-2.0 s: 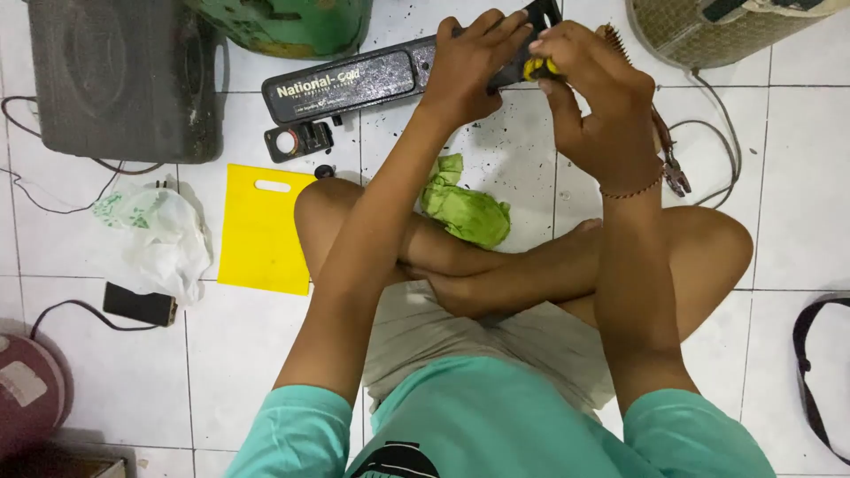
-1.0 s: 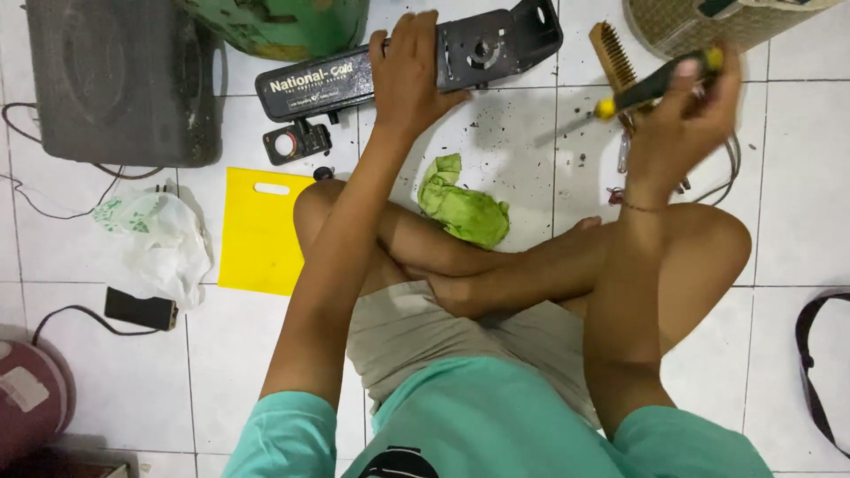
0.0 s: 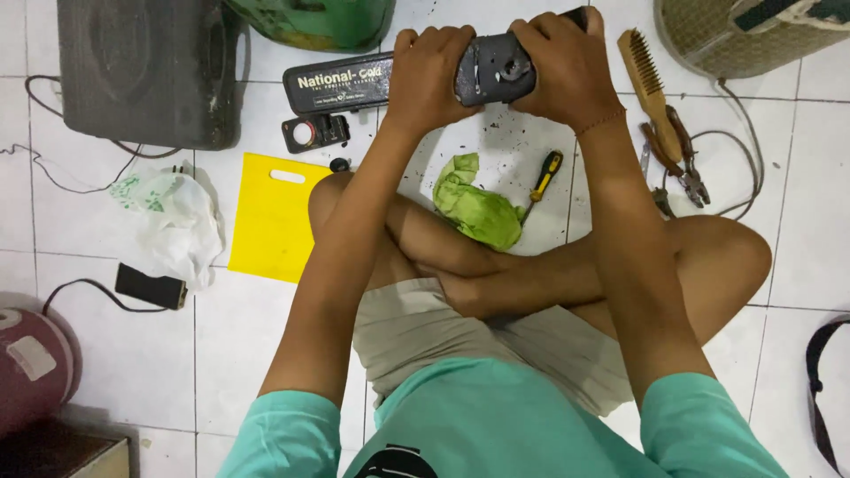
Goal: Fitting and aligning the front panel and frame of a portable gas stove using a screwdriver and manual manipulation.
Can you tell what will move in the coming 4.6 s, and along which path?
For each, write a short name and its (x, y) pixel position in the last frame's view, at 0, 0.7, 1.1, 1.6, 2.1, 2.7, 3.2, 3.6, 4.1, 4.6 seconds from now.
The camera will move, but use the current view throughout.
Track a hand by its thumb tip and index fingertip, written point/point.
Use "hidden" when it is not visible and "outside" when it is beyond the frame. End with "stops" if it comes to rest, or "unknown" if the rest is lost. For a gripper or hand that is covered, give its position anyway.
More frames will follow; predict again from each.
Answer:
black portable gas stove: (436, 72) (429, 74) (420, 92) (415, 106) (449, 110) (455, 117) (453, 115) stops
left hand: (476, 100)/(475, 31) (475, 49)/(476, 41) (449, 100)/(465, 57) (442, 124)/(471, 87) (495, 155)/(506, 132) (492, 169)/(507, 149) (481, 172)/(489, 153) (480, 178)/(492, 156) (474, 191)/(481, 163) (470, 192)/(478, 166)
right hand: (510, 91)/(509, 34) (588, 59)/(601, 35) (554, 68)/(543, 50) (513, 100)/(501, 88) (558, 125)/(541, 123) (532, 145)/(539, 127) (534, 153)/(546, 127) (535, 153)/(538, 142) (525, 161)/(530, 144) (525, 163)/(531, 145)

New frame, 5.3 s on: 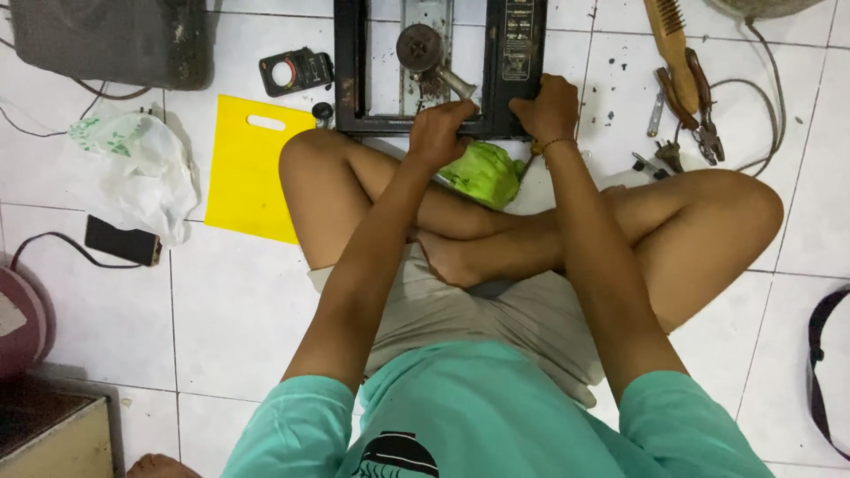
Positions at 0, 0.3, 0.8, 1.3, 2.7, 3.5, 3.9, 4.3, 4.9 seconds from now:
black portable gas stove: (438, 56) (440, 54) (440, 50) (440, 54) (439, 53) (442, 52) (445, 64) (444, 36) (449, 38)
left hand: (460, 137)/(473, 111) (461, 137)/(469, 112) (459, 138)/(468, 113) (461, 137)/(468, 112) (461, 134)/(469, 109) (477, 127)/(480, 95) (498, 89)/(493, 63) unknown
right hand: (520, 107)/(526, 96) (519, 108)/(527, 93) (498, 92)/(554, 20) (494, 74)/(538, 35) (500, 138)/(509, 107) (510, 124)/(526, 83) (527, 122)/(596, 24) (532, 93)/outside (525, 95)/(607, 3)

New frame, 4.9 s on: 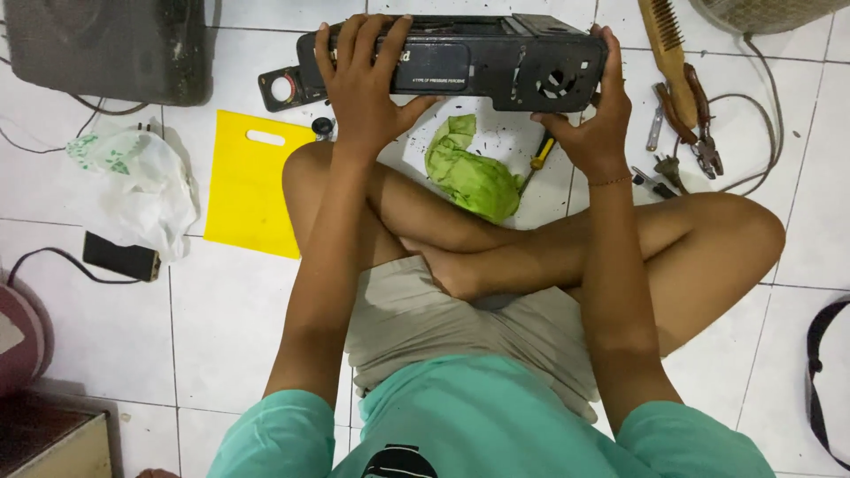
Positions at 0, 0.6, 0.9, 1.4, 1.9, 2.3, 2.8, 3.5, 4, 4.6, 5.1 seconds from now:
black portable gas stove: (449, 62) (452, 57) (454, 57) (459, 59) (450, 53) (451, 51) (452, 48) (453, 48) (451, 49) (451, 51) (443, 46)
black control panel with red dial markings: (292, 88) (292, 88) (292, 88) (299, 92) (306, 132) (526, 72) (541, 56) (536, 52) (542, 60) (540, 71) (521, 69)
left hand: (451, 86)/(412, 16) (448, 98)/(408, 13) (254, 57)/(230, 17) (284, 123)/(278, 82) (301, 164)/(270, 112) (486, 111)/(496, 28) (500, 95)/(518, 14) (501, 100)/(508, 13) (508, 105)/(521, 24) (504, 106)/(522, 32) (478, 103)/(498, 31)
right hand: (524, 117)/(605, 30) (526, 110)/(616, 29) (536, 112)/(606, 28) (536, 111)/(611, 24) (524, 104)/(607, 20) (532, 94)/(601, 16) (520, 105)/(617, 9) (521, 101)/(631, 11) (519, 107)/(638, 13) (520, 103)/(606, 18) (515, 104)/(580, 31)

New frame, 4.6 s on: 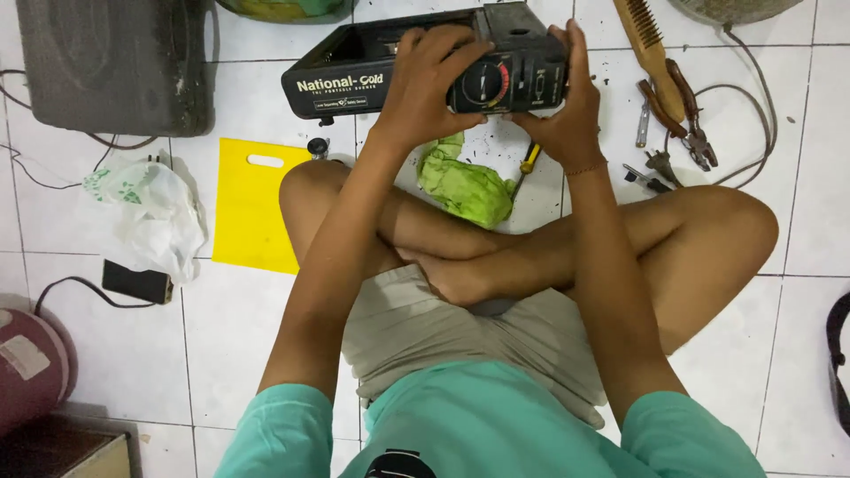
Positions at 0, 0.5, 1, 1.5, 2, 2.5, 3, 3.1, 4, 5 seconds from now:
black control panel with red dial markings: (506, 81) (486, 81) (491, 79) (483, 81) (467, 75) (446, 75) (450, 81) (452, 81) (471, 88) (475, 113)
left hand: (482, 115)/(490, 44) (456, 114)/(466, 45) (457, 114)/(474, 41) (455, 120)/(461, 45) (446, 118)/(434, 40) (437, 119)/(412, 46) (440, 124)/(416, 51) (439, 125)/(421, 53) (455, 131)/(433, 45) (487, 146)/(486, 140)
right hand: (499, 111)/(571, 23) (494, 112)/(546, 37) stops

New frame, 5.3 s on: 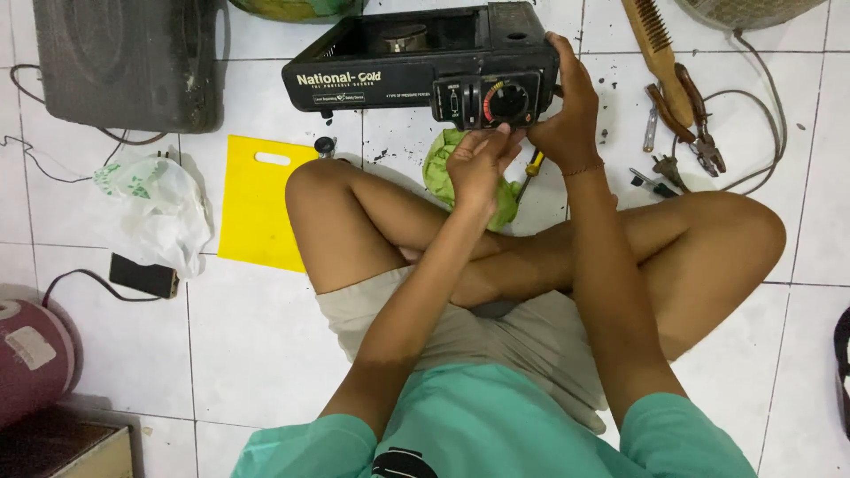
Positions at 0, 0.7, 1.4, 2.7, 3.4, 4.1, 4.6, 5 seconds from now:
black control panel with red dial markings: (486, 101) (486, 93) (496, 82) (501, 73) (507, 64) (505, 57) stops
left hand: (503, 132)/(500, 135) (494, 112)/(495, 135) (508, 103)/(509, 125) (444, 97)/(436, 36) (452, 98)/(438, 40) (455, 90)/(438, 42) (454, 88)/(438, 38) (468, 69)/(441, 30)
right hand: (521, 107)/(552, 38) (516, 113)/(531, 55) (514, 114)/(554, 40) (489, 118)/(550, 29) (506, 109)/(533, 17) (498, 102)/(523, 14) stops

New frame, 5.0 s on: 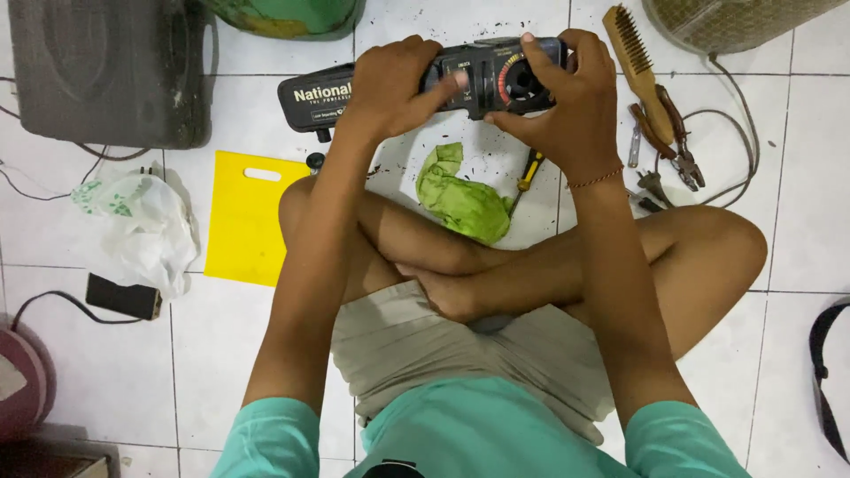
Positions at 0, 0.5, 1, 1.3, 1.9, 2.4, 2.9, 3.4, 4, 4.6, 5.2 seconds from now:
black portable gas stove: (421, 89) (420, 87) (421, 85) (421, 77) (428, 90) (427, 92) (427, 93) (429, 91) (427, 91) (426, 106) (429, 106)
black control panel with red dial markings: (499, 78) (501, 79) (502, 83) (502, 76) (506, 99) (499, 133) (496, 136) (520, 124) (509, 116) (509, 109) (510, 100)
left hand: (463, 90)/(436, 52) (476, 58)/(430, 67) (441, 45)/(432, 66) (451, 39)/(433, 62) (464, 135)/(441, 69) (444, 133)/(442, 83) (441, 134)/(440, 92) (441, 129)/(438, 92) (437, 125)/(438, 89) (439, 132)/(435, 92) (457, 105)/(448, 83)
right hand: (494, 117)/(520, 38) (493, 122)/(525, 40) (493, 125)/(525, 44) (488, 117)/(526, 42) (490, 131)/(522, 63) (490, 142)/(521, 106) (496, 152)/(512, 112) (502, 155)/(538, 98) (499, 142)/(519, 89) (507, 136)/(524, 76) (513, 134)/(524, 68)

